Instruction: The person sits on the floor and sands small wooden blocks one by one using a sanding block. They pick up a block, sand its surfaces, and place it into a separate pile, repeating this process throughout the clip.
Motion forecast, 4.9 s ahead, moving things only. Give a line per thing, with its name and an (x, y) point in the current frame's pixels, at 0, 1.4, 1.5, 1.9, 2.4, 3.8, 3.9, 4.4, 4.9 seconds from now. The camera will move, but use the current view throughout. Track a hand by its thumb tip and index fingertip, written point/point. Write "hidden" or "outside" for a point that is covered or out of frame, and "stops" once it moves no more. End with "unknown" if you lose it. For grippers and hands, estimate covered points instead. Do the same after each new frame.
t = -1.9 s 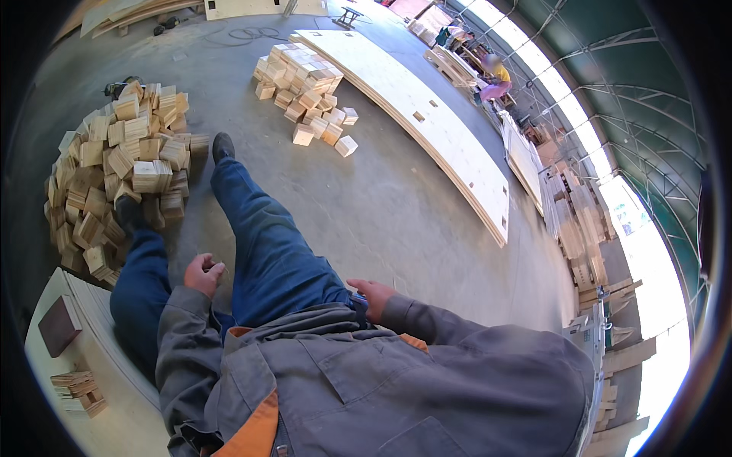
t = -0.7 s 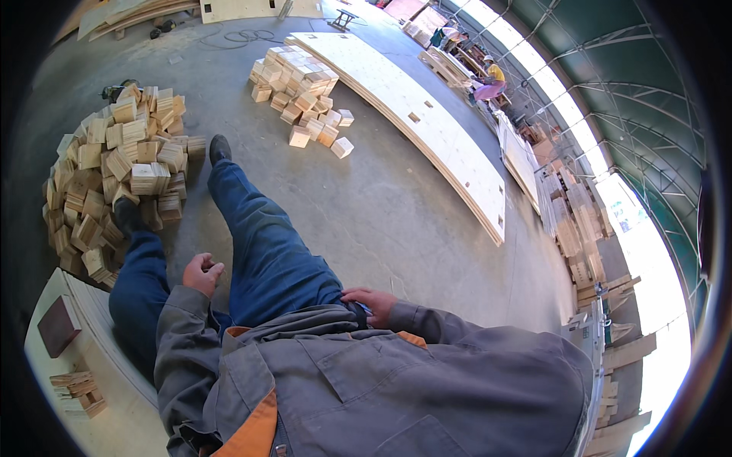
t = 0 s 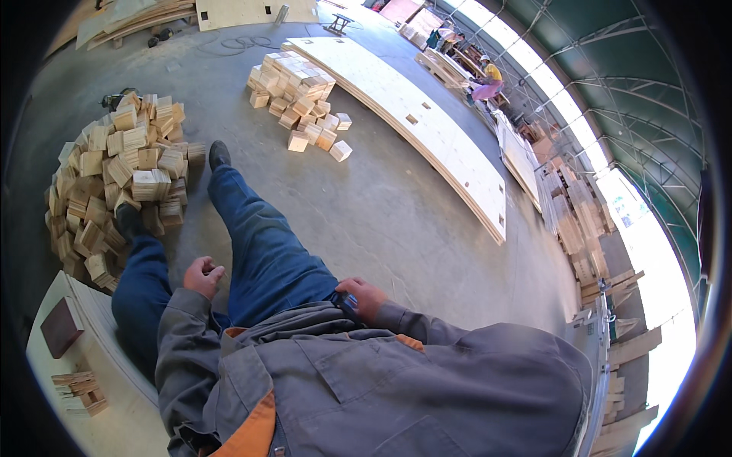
left hand: (220, 268)/(211, 258) (223, 270)/(214, 262) (223, 271)/(213, 262) (223, 272)/(212, 262) (229, 269)/(216, 259) (226, 268)/(213, 257) (223, 271)/(211, 259) (188, 263)/(176, 252) (97, 330)/(66, 297)
right hand: (339, 308)/(336, 289) (354, 311)/(340, 291) (353, 309)/(339, 292) (353, 317)/(338, 304) (339, 295)/(324, 280) (362, 237)/(357, 224) (325, 223)/(320, 210) (213, 243)/(201, 227) (205, 250)/(193, 233)

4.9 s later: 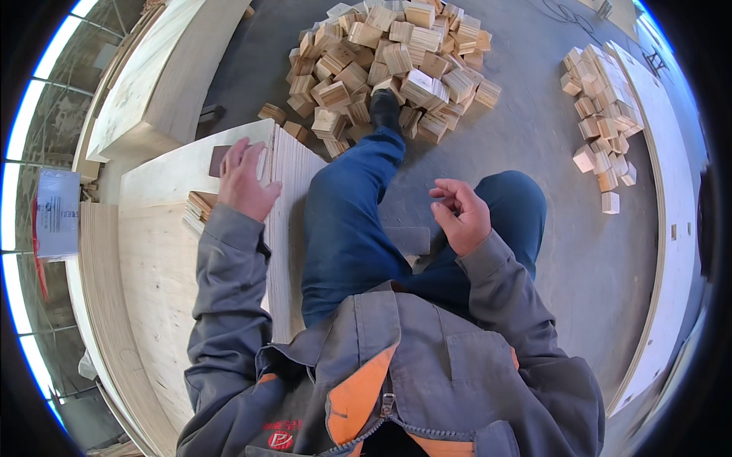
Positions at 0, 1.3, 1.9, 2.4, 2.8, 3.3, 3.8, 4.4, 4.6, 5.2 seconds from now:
reddish-brown sanding block: (234, 161) (235, 144) (403, 163) (451, 150) (429, 151) (385, 139) (234, 162) (218, 131) (225, 155) (215, 129)
layered plywood block: (200, 210) (200, 210) (200, 210) (200, 210) (216, 212) (234, 162) (247, 155) (245, 156) (242, 164) (230, 182)
left hand: (275, 185)/(260, 144) (254, 160)/(244, 142) (413, 216)/(423, 194) (249, 254)/(189, 243) (233, 222)/(197, 212) (248, 176)/(212, 161) (267, 174)/(223, 156) (261, 173)/(224, 156) (260, 176)/(223, 159) (251, 184)/(222, 166)
right hand: (435, 208)/(436, 183) (391, 177)/(401, 150) (433, 153)/(388, 158) (465, 144)/(449, 138) (447, 145)/(432, 135) (391, 150)/(391, 119) (261, 188)/(232, 147) (227, 144)/(212, 121) (242, 174)/(218, 147) (219, 157)/(215, 128)

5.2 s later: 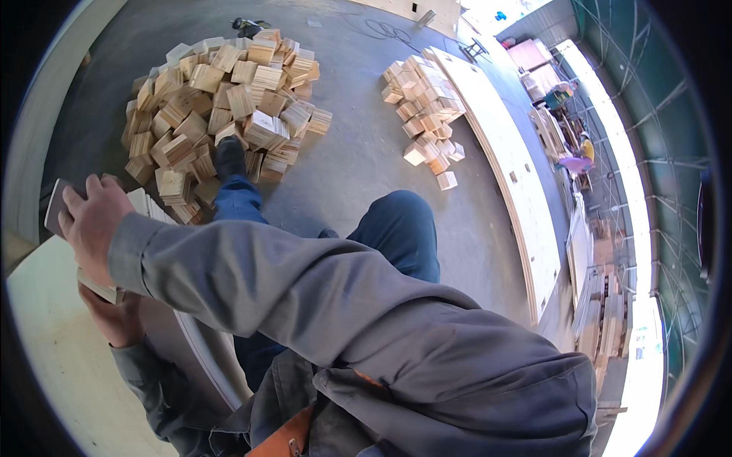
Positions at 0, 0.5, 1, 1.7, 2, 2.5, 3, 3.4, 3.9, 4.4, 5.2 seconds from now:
reddish-brown sanding block: (75, 214) (101, 264) (99, 263) (78, 235) (127, 287) (77, 231) (107, 278) (80, 225) (100, 257) (122, 273) (120, 267)
layered plywood block: (103, 283) (105, 276) (106, 282) (101, 283) (105, 264) (100, 283) (105, 265) (97, 280) (103, 285) (101, 265) (102, 271)
left hand: (127, 279)/(86, 264) (92, 289)/(91, 266) (98, 285)/(92, 261) (123, 280)/(89, 262) (100, 286)/(96, 258) (125, 283)/(87, 262) (96, 288)/(99, 261) (125, 283)/(86, 264) (123, 280)/(91, 264) (116, 277)/(94, 255) (125, 277)/(91, 260)
right hand: (90, 254)/(77, 213) (118, 306)/(98, 271) (127, 303)/(103, 269) (100, 276)/(83, 243) (157, 324)/(122, 293) (98, 273)/(83, 240) (134, 312)/(105, 278) (104, 270)/(86, 231) (125, 294)/(103, 261) (147, 309)/(117, 278) (147, 302)/(121, 275)

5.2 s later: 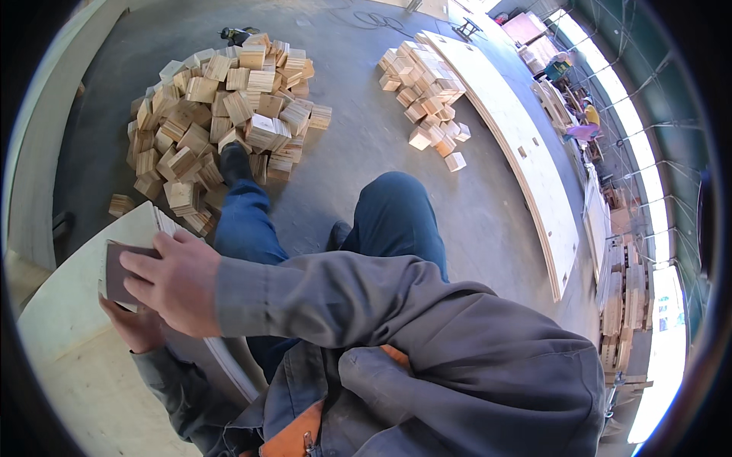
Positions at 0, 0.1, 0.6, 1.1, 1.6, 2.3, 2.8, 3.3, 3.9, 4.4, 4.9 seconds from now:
reddish-brown sanding block: (135, 274) (149, 289) (97, 243) (136, 287) (117, 270) (98, 242) (135, 273) (112, 250) (100, 245) (147, 286) (100, 242)
left hand: (143, 286)/(109, 275) (135, 288)/(111, 275) (140, 290)/(104, 275) (114, 292)/(111, 271) (135, 291)/(106, 277) (141, 289)/(107, 273) stops
right hand: (163, 305)/(137, 281) (175, 316)/(145, 293) (117, 282)/(103, 254) (160, 318)/(135, 289) (144, 303)/(122, 277) (120, 277)/(108, 250) (162, 309)/(137, 280) (139, 285)/(120, 254) (125, 287)/(111, 258) (172, 318)/(146, 290) (125, 278)/(114, 250)

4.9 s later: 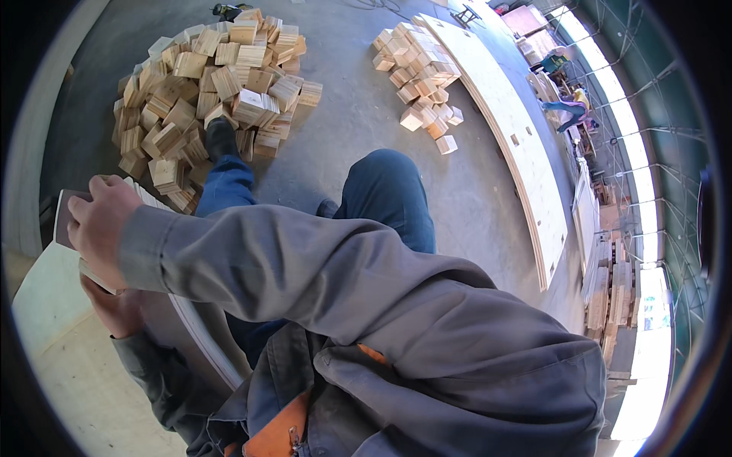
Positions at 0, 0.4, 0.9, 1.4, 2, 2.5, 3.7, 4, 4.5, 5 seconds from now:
reddish-brown sanding block: (80, 223) (139, 264) (90, 216) (104, 233) (150, 242) (89, 196) (134, 269) (80, 225) (141, 258) (96, 190)
layered plywood block: (103, 272) (119, 246) (121, 247) (123, 244) (126, 235) (126, 234) (121, 231) (123, 242) stops
left hand: (127, 271)/(90, 253) (156, 260)/(105, 241) (149, 258)/(99, 243) (152, 256)/(102, 240) (154, 255)/(100, 242) (152, 252)/(102, 238) (155, 250)/(106, 237) (152, 254)/(101, 236) (153, 262)/(102, 242) (148, 257)/(105, 242)
right hand: (105, 259)/(93, 230) (173, 293)/(128, 267) (111, 239)/(84, 210) (128, 254)/(93, 226) (178, 269)/(137, 239) (106, 216)/(86, 183) (166, 292)/(122, 269) (100, 246)/(76, 218) (174, 285)/(128, 260) (100, 210)/(98, 178)

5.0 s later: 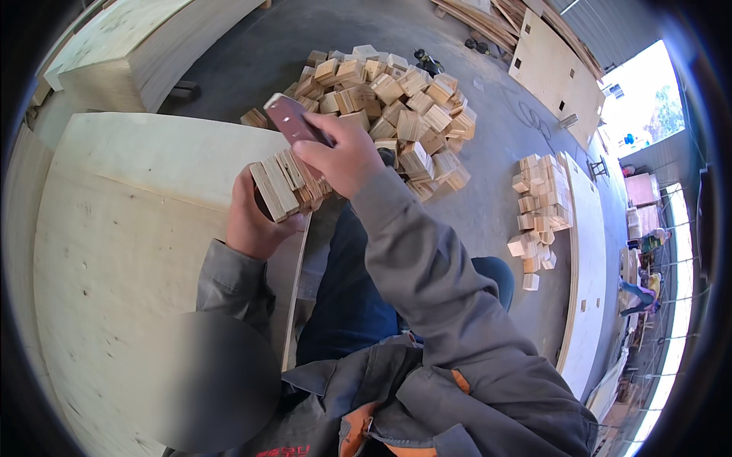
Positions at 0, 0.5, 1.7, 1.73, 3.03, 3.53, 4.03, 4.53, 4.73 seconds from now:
reddish-brown sanding block: (302, 129) (357, 208) (352, 213) (346, 214) (291, 145) (306, 186) (312, 193) (272, 138) (285, 171)
left hand: (300, 213)/(270, 170) (289, 218)/(261, 163) (282, 220)/(245, 152) (283, 222)/(242, 151) (303, 222)/(257, 165) stops
right hand: (300, 147)/(305, 121) (365, 217)/(357, 195) (348, 224)/(345, 200) (347, 223)/(344, 199) (292, 175)/(284, 139) (310, 220)/(295, 182) (311, 230)/(298, 191) (272, 168)/(265, 134) (288, 208)/(276, 169)

